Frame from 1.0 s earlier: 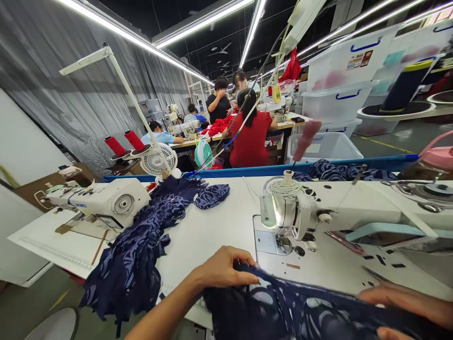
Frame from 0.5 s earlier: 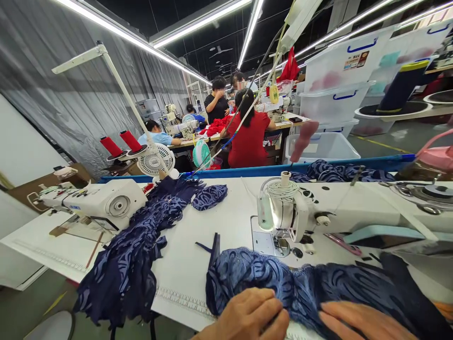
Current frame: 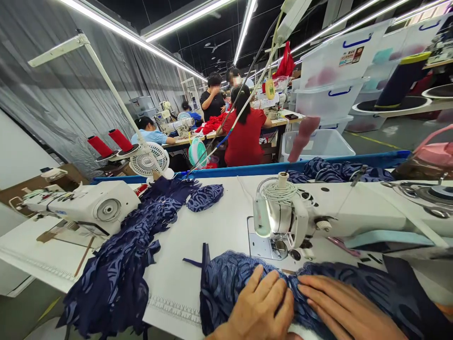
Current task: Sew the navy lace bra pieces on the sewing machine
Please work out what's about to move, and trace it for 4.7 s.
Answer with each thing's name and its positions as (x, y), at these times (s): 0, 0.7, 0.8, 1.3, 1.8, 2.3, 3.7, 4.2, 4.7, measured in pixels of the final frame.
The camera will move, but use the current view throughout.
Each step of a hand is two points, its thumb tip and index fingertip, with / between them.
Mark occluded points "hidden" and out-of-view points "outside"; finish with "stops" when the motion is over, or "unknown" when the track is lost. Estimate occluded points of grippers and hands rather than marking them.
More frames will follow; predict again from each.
navy lace bra piece: (296, 288) (295, 285) (296, 287) (295, 290) (291, 285) (289, 281) (283, 282) (288, 289) (284, 286)
left hand: outside/(290, 293) (318, 338)/(298, 303) outside/(298, 303) outside/(301, 301) outside/(289, 299) outside/(289, 293) outside/(291, 294) unknown
right hand: (321, 307)/(298, 290) (285, 268)/(291, 273) (286, 270)/(294, 275) (311, 280)/(299, 278) (317, 297)/(292, 288) (316, 290)/(287, 280) (307, 300)/(286, 279) outside outside/(326, 324)

